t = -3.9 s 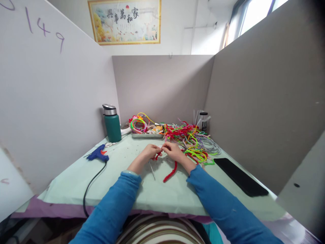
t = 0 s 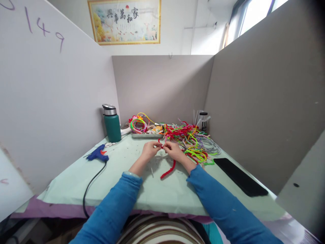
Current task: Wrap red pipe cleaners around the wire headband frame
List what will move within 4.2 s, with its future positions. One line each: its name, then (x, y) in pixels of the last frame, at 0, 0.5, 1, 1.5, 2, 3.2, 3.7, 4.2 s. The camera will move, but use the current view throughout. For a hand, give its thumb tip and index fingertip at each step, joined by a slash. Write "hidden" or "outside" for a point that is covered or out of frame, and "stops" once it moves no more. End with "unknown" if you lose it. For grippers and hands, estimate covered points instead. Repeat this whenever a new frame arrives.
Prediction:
red pipe cleaner: (160, 144) (160, 148) (160, 153) (160, 154) (162, 154) (162, 150) (163, 149) (161, 145)

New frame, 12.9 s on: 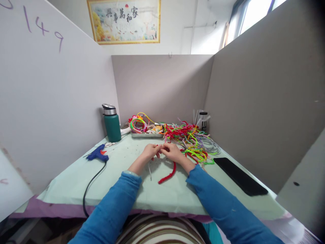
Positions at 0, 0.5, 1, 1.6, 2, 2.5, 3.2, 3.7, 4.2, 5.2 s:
left hand: (163, 145)/(162, 153) (163, 145)/(162, 153) (162, 146)/(161, 153) (161, 145)/(161, 147) (161, 149)/(162, 148) (162, 149)/(162, 149) (162, 148)/(162, 149) (163, 150)/(162, 146) (162, 149)/(161, 148) (162, 147)/(160, 149)

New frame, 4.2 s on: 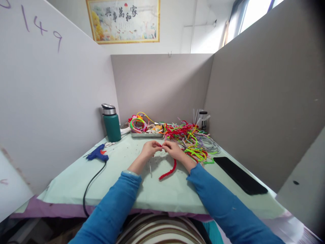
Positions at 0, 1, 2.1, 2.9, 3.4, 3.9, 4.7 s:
red pipe cleaner: (160, 147) (161, 149) (162, 147) (160, 149) (155, 154) (160, 149) (161, 149)

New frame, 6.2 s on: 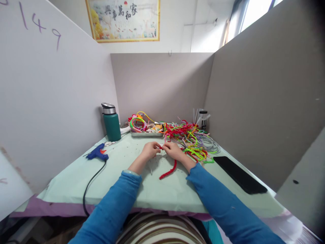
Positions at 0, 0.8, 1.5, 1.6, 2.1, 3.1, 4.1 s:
red pipe cleaner: (160, 147) (161, 150) (161, 151) (162, 150) (164, 151) (166, 154) (166, 156)
left hand: (160, 151)/(161, 148) (158, 151)/(159, 153) (156, 151)/(158, 152) (157, 150)/(159, 152) (160, 150)/(161, 153) (162, 154)/(163, 156) (159, 142)/(161, 144)
right hand: (163, 147)/(164, 151) (163, 149)/(163, 153) (177, 145)/(175, 146) (178, 150)/(176, 149) (177, 140)/(177, 137) (179, 135)/(178, 134) (169, 142)/(168, 135)

